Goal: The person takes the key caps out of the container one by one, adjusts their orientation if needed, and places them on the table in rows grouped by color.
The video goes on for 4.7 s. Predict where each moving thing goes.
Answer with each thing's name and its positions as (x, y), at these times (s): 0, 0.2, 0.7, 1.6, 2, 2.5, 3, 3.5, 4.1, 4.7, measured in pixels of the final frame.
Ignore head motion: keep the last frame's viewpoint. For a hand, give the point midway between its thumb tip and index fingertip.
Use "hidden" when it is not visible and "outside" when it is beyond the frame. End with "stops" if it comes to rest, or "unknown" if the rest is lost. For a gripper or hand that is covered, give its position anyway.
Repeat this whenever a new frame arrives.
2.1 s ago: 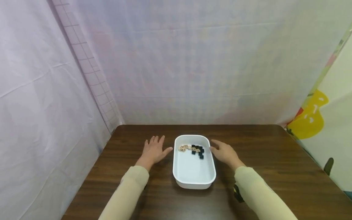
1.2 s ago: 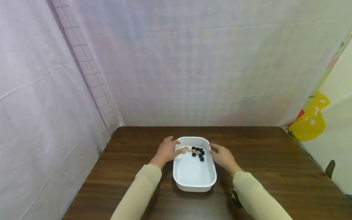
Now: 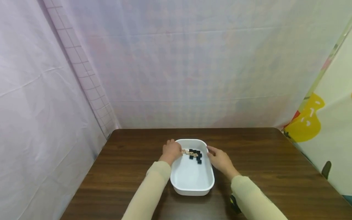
beige key cap: hidden hidden (182, 151) (164, 144) (156, 156) (157, 158) stops
left hand: (186, 152) (186, 152) (186, 152) (170, 143) (163, 156) (164, 158) (163, 158) (169, 147) (180, 146) (182, 149)

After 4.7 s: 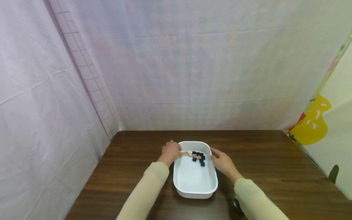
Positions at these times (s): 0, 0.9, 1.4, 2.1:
beige key cap: (181, 155) (182, 153) (178, 144) (160, 149)
left hand: (186, 151) (188, 150) (184, 142) (167, 147)

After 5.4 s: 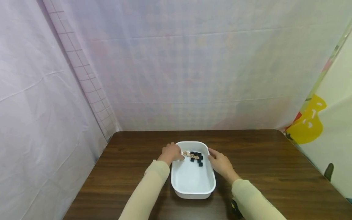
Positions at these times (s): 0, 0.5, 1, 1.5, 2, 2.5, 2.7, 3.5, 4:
beige key cap: (181, 155) (181, 155) (180, 145) (173, 144) (167, 144) (149, 156) (149, 158) (150, 162) (151, 162)
left hand: (187, 156) (186, 157) (186, 145) (178, 143) (173, 142) (156, 154) (156, 157) (157, 161) (158, 155)

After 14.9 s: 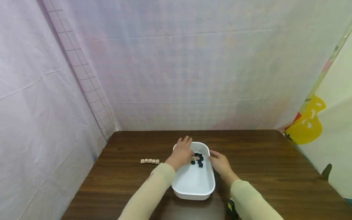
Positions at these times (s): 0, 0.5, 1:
beige key cap: (193, 158) (192, 154) (174, 143)
left hand: (198, 156) (198, 152) (181, 143)

